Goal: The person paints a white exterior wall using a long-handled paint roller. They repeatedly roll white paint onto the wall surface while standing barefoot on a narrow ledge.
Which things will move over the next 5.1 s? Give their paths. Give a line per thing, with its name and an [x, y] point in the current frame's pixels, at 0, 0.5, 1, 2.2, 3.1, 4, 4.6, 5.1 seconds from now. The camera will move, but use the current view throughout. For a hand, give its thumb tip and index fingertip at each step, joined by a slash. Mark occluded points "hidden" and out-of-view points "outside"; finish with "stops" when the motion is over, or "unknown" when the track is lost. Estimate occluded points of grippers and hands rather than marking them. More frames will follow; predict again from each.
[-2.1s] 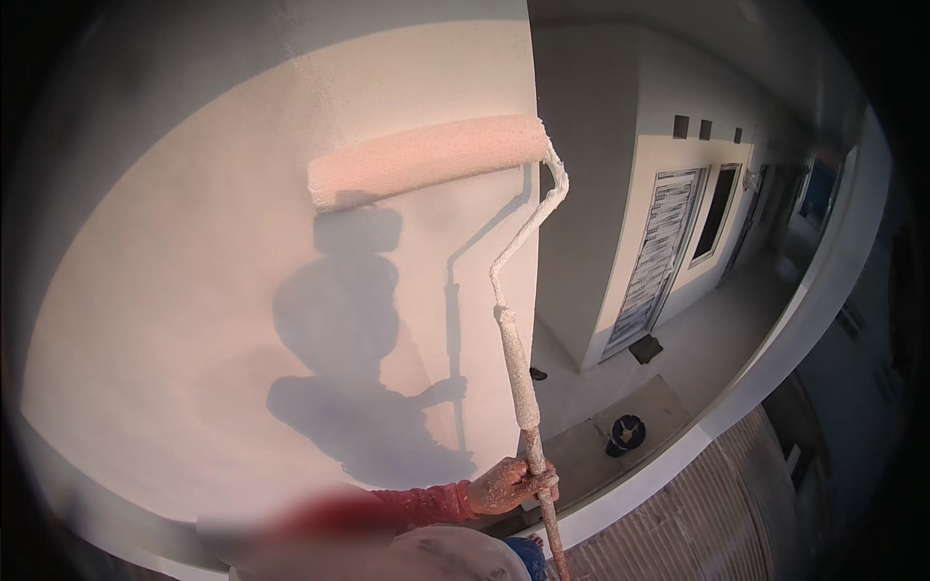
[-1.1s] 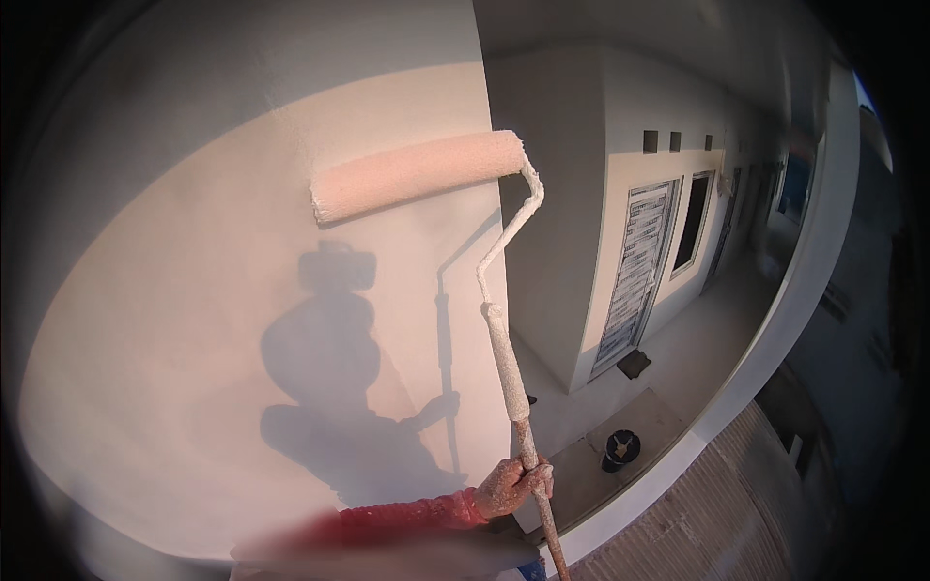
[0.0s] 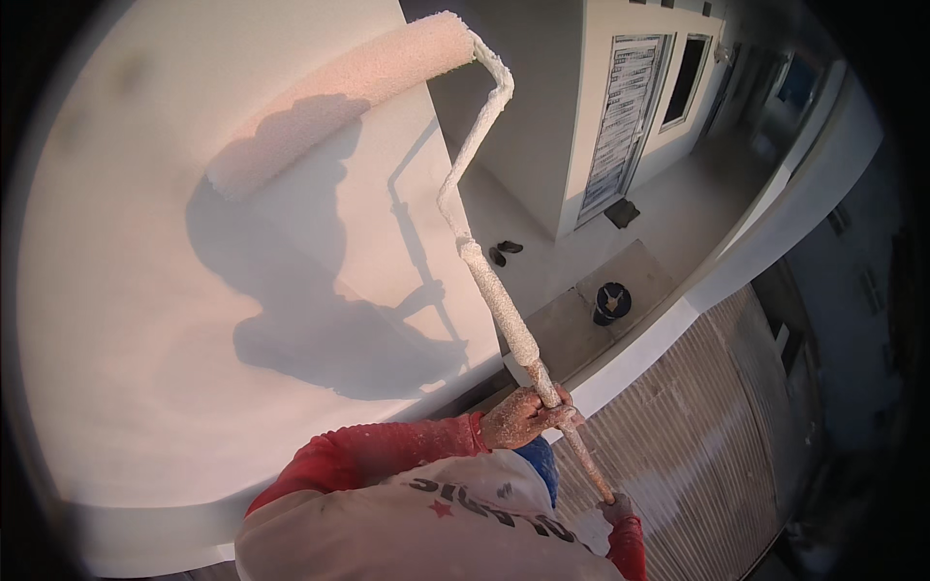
long-handled paint roller: [532, 365] [513, 450] [506, 445] [516, 379] [521, 364] [524, 363] [536, 357] [543, 365]
left hand: [565, 412]/[566, 410] [527, 463]/[546, 468] [534, 449]/[536, 453] [524, 400]/[529, 409] [519, 381]/[523, 393] [508, 368]/[513, 383] [535, 386]/[533, 376] [529, 390]/[522, 384]
right hand: [595, 506]/[602, 500] outside outside [582, 496]/[589, 500] [608, 511]/[619, 512] [552, 418]/[559, 421] [564, 405]/[568, 411] [571, 397]/[575, 397]

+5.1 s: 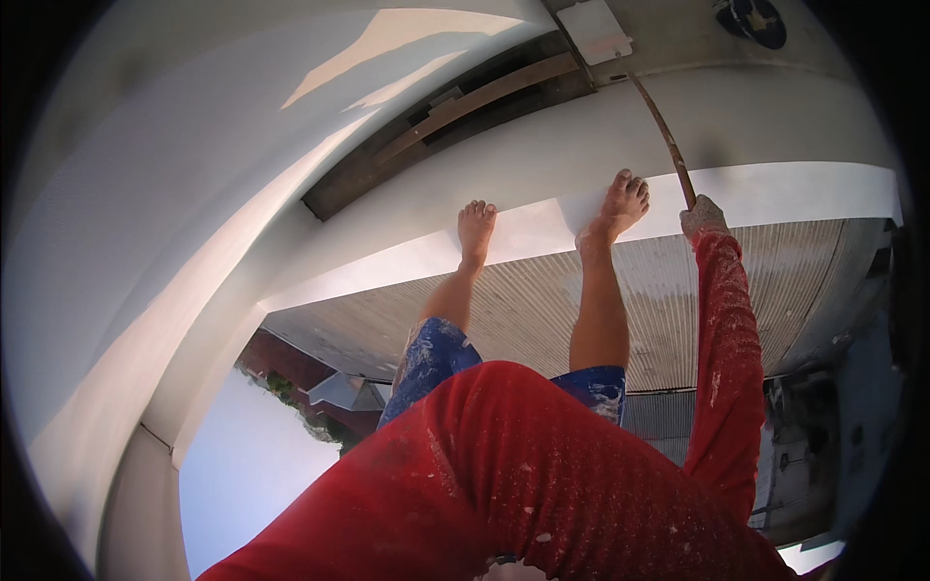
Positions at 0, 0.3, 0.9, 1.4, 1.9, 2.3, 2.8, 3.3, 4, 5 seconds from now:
left hand: [602, 242]/[590, 203] [679, 307]/[675, 254] [627, 303]/[622, 284] [638, 313]/[633, 297] [641, 310]/[635, 294] [641, 309]/[637, 295] [635, 294]/[630, 280] [635, 303]/[631, 289] [636, 302]/[631, 288] [640, 309]/[636, 296]
right hand: [685, 214]/[691, 211] [685, 207]/[691, 204] [683, 218]/[688, 223] [678, 192]/[681, 198] [671, 191]/[676, 197] [681, 202]/[684, 208] [698, 230]/[701, 237] [697, 221]/[699, 222] [698, 212]/[700, 220] [687, 189]/[691, 195]

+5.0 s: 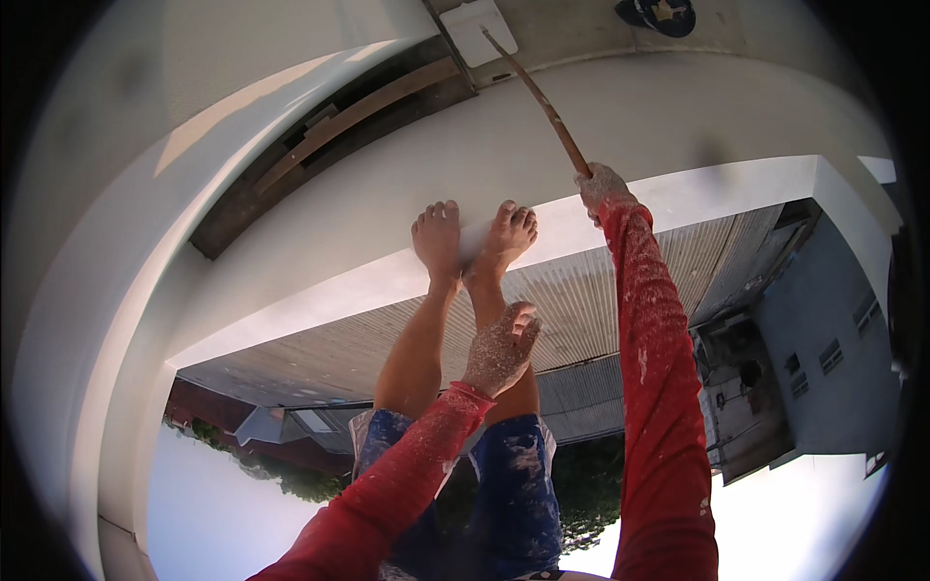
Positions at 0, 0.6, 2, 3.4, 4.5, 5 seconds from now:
long-handled paint roller: [525, 78] [527, 77] [537, 87] [850, 231] hidden hidden
left hand: [538, 324]/[531, 308] [532, 314]/[524, 297] [520, 275]/[518, 266] [497, 524]/[503, 500] unknown
right hand: [579, 176]/[585, 181] [590, 192]/[593, 196] [609, 270]/[611, 269] [685, 398]/[687, 393] unknown

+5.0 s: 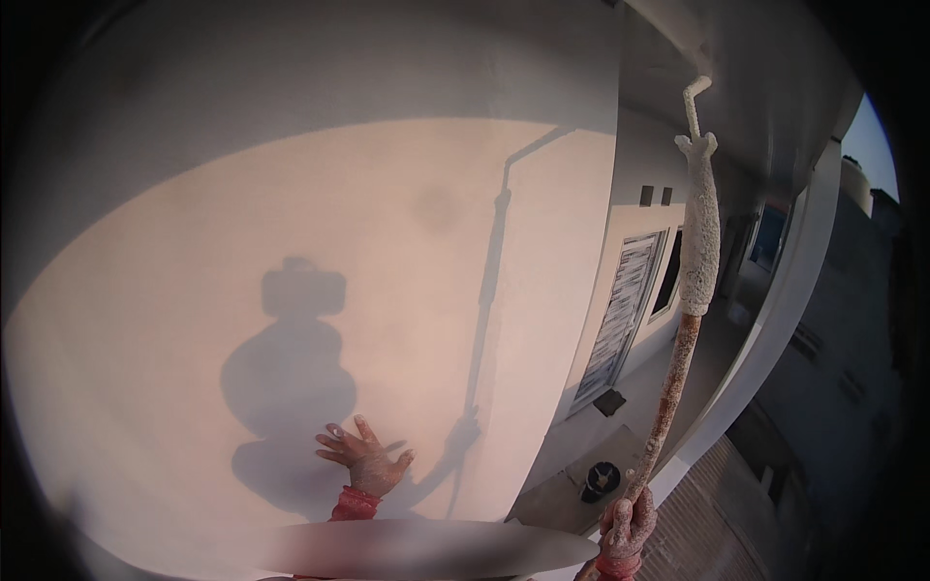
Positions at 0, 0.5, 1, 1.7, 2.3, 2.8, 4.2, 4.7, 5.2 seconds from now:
long-handled paint roller: [690, 322] [583, 237] [561, 264] [534, 517] outside outside [479, 538] outside [494, 571]
left hand: [407, 453]/[355, 419] [415, 461]/[359, 430] [496, 418]/[464, 360] [549, 513]/[546, 508] [513, 573]/[516, 573] [506, 580]/outside [469, 541]/[480, 555] [495, 570]/[503, 580] [517, 553]/[522, 555]
right hand: [622, 500]/[628, 478] [583, 488]/[587, 464] [576, 494]/[582, 471] outside outside outside outside outside outside

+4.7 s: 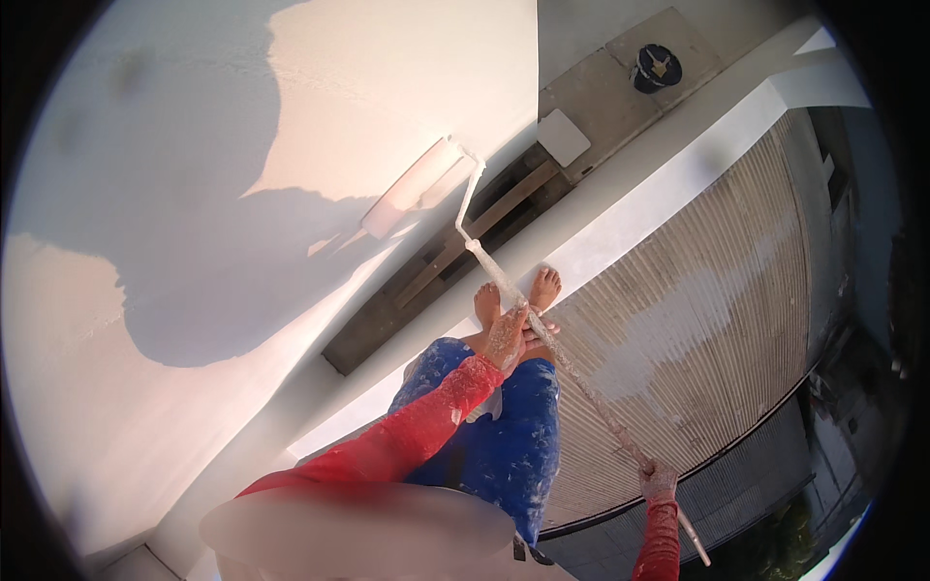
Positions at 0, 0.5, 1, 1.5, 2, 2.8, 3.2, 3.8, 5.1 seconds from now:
long-handled paint roller: [517, 298] [516, 322] [88, 173] hidden hidden [283, 328] hidden [489, 287] [497, 253]
left hand: [522, 304]/[537, 314] [517, 412]/[531, 401] unknown
right hand: [644, 470]/[649, 473] [616, 412]/[623, 415] [531, 350]/[536, 332] [516, 380]/[537, 358] [602, 342]/[613, 327] [552, 388]/[560, 376] [463, 479]/[480, 435] [603, 388]/[612, 379] [577, 453]/[587, 454]

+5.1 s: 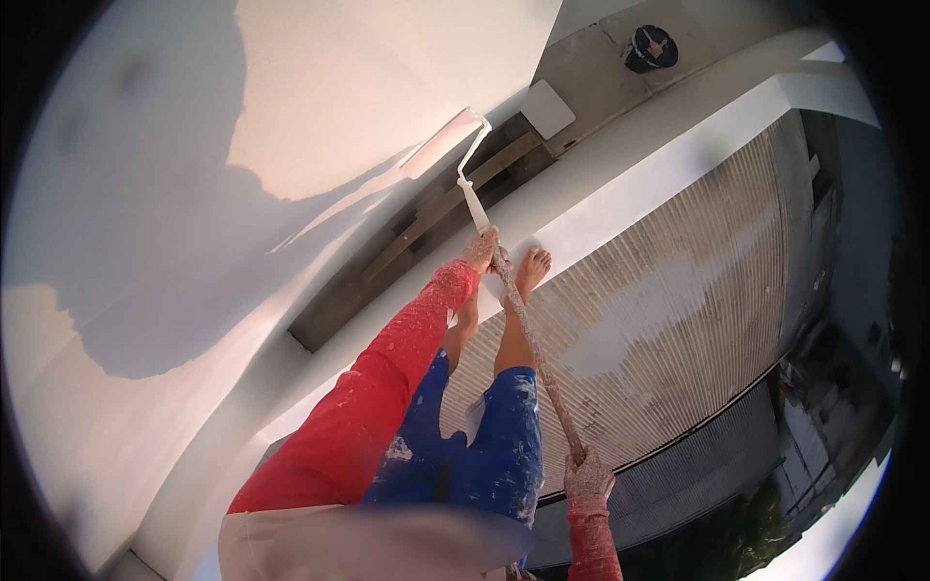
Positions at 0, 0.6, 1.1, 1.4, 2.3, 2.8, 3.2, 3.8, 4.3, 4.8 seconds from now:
long-handled paint roller: [485, 229] [504, 287] [484, 327] [61, 342] hidden [586, 313] [550, 337] [504, 268] [502, 199] [521, 314]
left hand: [496, 228]/[498, 241] [522, 297]/[528, 305] [483, 502]/[483, 475] unknown
right hand: [571, 456]/[582, 456] [621, 461]/[626, 462] [572, 399]/[580, 396] [518, 362]/[527, 345] [686, 479]/[690, 451] [642, 399]/[646, 396] [631, 454]/[635, 455] [610, 468]/[614, 468] [616, 401]/[623, 403] [626, 451]/[631, 455]

